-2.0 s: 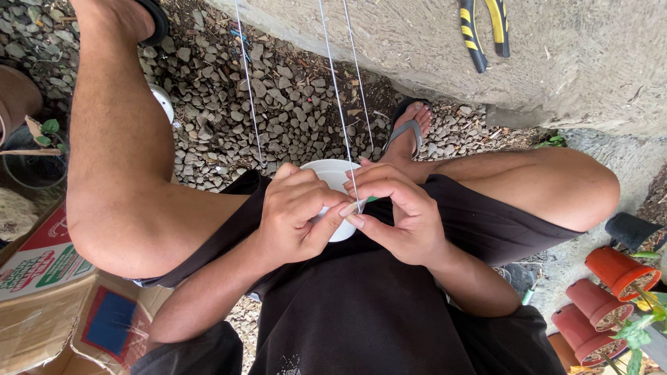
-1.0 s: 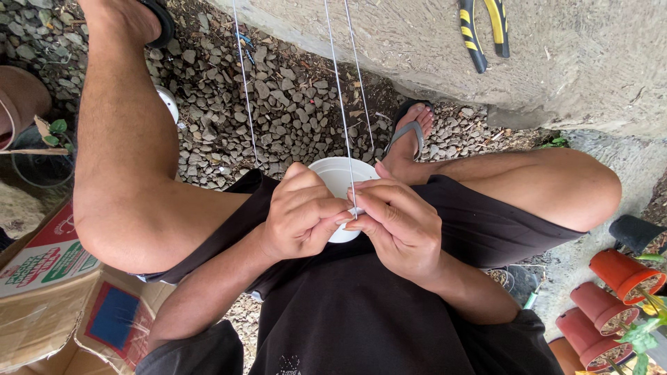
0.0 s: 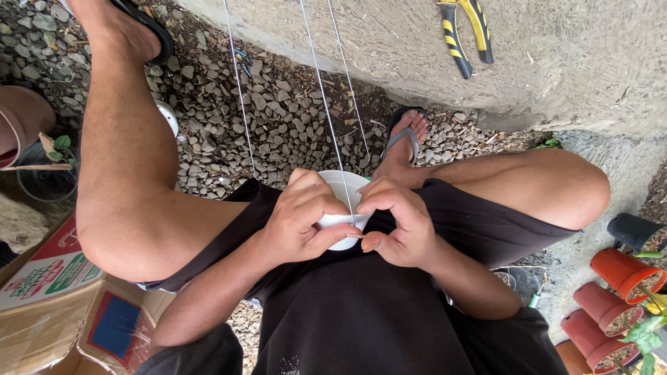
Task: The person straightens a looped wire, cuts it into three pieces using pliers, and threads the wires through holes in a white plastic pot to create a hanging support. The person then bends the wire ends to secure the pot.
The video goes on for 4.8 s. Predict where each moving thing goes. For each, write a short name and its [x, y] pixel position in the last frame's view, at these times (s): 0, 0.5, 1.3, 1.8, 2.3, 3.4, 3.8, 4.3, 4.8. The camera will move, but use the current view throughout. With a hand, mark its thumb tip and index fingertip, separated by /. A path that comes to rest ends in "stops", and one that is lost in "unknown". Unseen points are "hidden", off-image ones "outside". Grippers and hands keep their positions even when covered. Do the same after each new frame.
white plastic pot: [342, 206] [349, 204] [346, 210] [337, 210] [340, 213] [340, 216] [337, 212] [336, 212] [327, 248]
three-strand wire hanger: [326, 109] [326, 115] [322, 123] [325, 125] [326, 124] [327, 128] [332, 126] [337, 126] [330, 114]
left hand: [360, 237]/[343, 217] [359, 225]/[341, 231] [353, 228]/[339, 240] [348, 223]/[331, 238] [353, 259]/[337, 250] [359, 289]/[345, 254] [364, 273]/[349, 249] [357, 270]/[341, 238] [350, 220]/[353, 216]
right hand: [362, 253]/[361, 207] [342, 260]/[359, 219] [351, 281]/[356, 238] [344, 279]/[352, 238] [349, 283]/[357, 243] [379, 276]/[361, 246] [355, 250]/[360, 237] [347, 233]/[364, 227] [363, 190]/[368, 189]

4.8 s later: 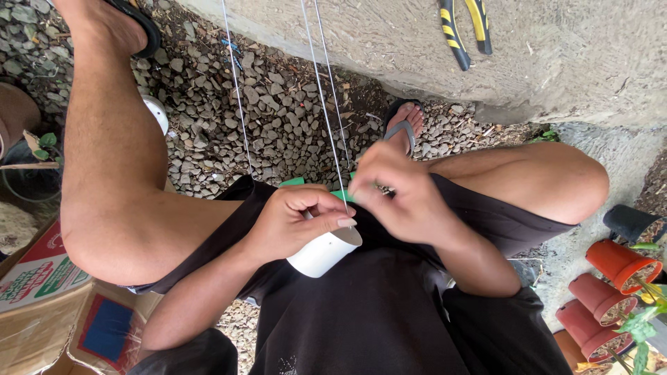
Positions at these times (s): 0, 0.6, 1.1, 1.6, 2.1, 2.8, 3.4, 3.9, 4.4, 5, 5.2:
white plastic pot: [323, 248] [319, 252] [318, 264] [312, 264] [313, 263] [318, 255] [319, 249] [322, 248] [328, 245] [331, 234] [333, 231]
three-strand wire hanger: [324, 109] [320, 116] [315, 125] [315, 126] [316, 126] [321, 121] [314, 114] [319, 111] [323, 108] [330, 118] [331, 121]
yellow and black pliers: [456, 21] [459, 18] [396, 225] [381, 228] [382, 228] [384, 224] [618, 64] hidden hidden [464, 17] [464, 17]
left hand: [346, 219]/[349, 215] [340, 215]/[344, 217] [336, 219]/[342, 226] [334, 222]/[340, 227] [332, 221]/[340, 225] [336, 215]/[344, 217] [333, 207]/[337, 213] [337, 204]/[342, 210] [341, 204]/[347, 208] [329, 198]/[340, 202] [329, 202]/[332, 205]
right hand: [359, 188]/[364, 187] [451, 25]/outside [406, 246]/[399, 234] [394, 248]/[381, 235] [394, 248]/[392, 235] [399, 242]/[394, 230] [603, 49]/[581, 40] unknown

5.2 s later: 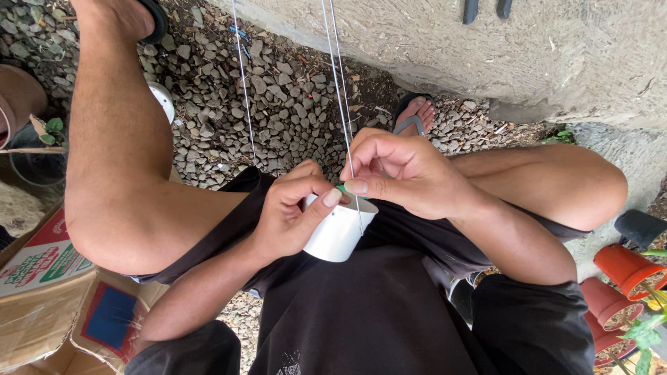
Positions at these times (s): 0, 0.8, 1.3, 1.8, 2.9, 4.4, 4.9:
white plastic pot: [340, 228] [349, 211] [352, 208] [349, 207] [359, 254] [346, 261] [349, 261]
three-strand wire hanger: [342, 115] [337, 118] [335, 117] [333, 116] [299, 115] [359, 153] [358, 148]
left hand: [337, 198]/[340, 201] [349, 227]/[340, 222] [369, 261]/[345, 231] [367, 257]/[344, 238] [338, 251]/[331, 252] [298, 217]/[312, 243] [301, 218]/[313, 242]
right hand: [356, 189]/[353, 179] [349, 190]/[344, 179] [347, 196]/[347, 186] [348, 200]/[349, 190] [371, 159]/[358, 153] [365, 253]/[364, 247] [364, 254]/[365, 245]

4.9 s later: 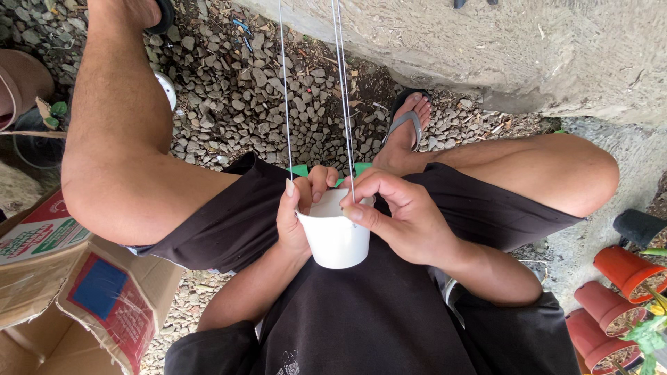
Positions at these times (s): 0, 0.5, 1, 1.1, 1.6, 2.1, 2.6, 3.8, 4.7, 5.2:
white plastic pot: [337, 231] [341, 225] [339, 226] [333, 227] [322, 222] [331, 226] [330, 226] [342, 218] [361, 155] [352, 111]
three-strand wire hanger: [345, 109] [336, 106] [310, 105] [302, 105] [306, 99] [324, 100] [323, 99] [339, 92] outside hidden
left hand: [289, 185]/[302, 213] [297, 193]/[319, 177] [323, 214]/[325, 177] [310, 215]/[324, 177] [280, 205]/[326, 172] [276, 204]/[343, 172] [278, 201]/[341, 172] [293, 190]/[349, 179] [377, 226]/[359, 86] [326, 205]/outside
right hand: [349, 216]/[351, 208] [344, 227]/[347, 211] [392, 181]/[395, 154] [404, 152]/[415, 124] [388, 177]/[375, 171] [367, 216]/[359, 195] [360, 213]/[354, 197] [363, 214]/[365, 203] [409, 208]/[423, 191] [416, 147]/[427, 126]

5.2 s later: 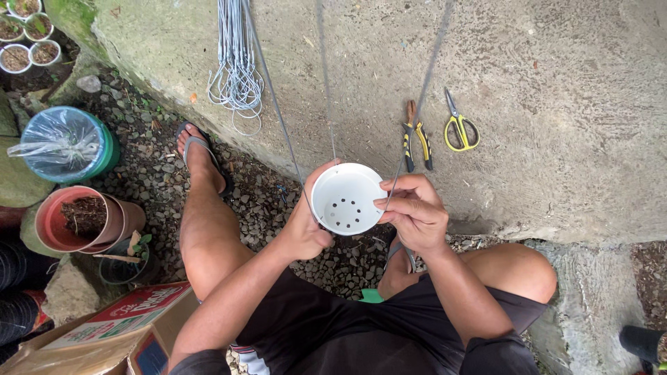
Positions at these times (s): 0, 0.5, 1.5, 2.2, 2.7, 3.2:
white plastic pot: [348, 199] [342, 205] [351, 204] [316, 198] [318, 196] [309, 196]
three-strand wire hanger: [327, 89] [344, 75] [350, 73] [347, 84] [351, 82] [340, 80]
yellow and black pliers: [415, 134] [415, 134] [415, 134] [415, 134] [417, 124] [426, 154]
left hand: [338, 234]/[333, 163] [296, 233]/[331, 166] [310, 221]/[339, 172] [274, 221]/[300, 164] [282, 218]/[304, 168] [271, 221]/[297, 164]
right hand: [378, 215]/[380, 204] [373, 231]/[375, 212] [390, 240]/[388, 213] [485, 119]/[483, 128] [399, 133]/[429, 117] [419, 158]/[412, 166]

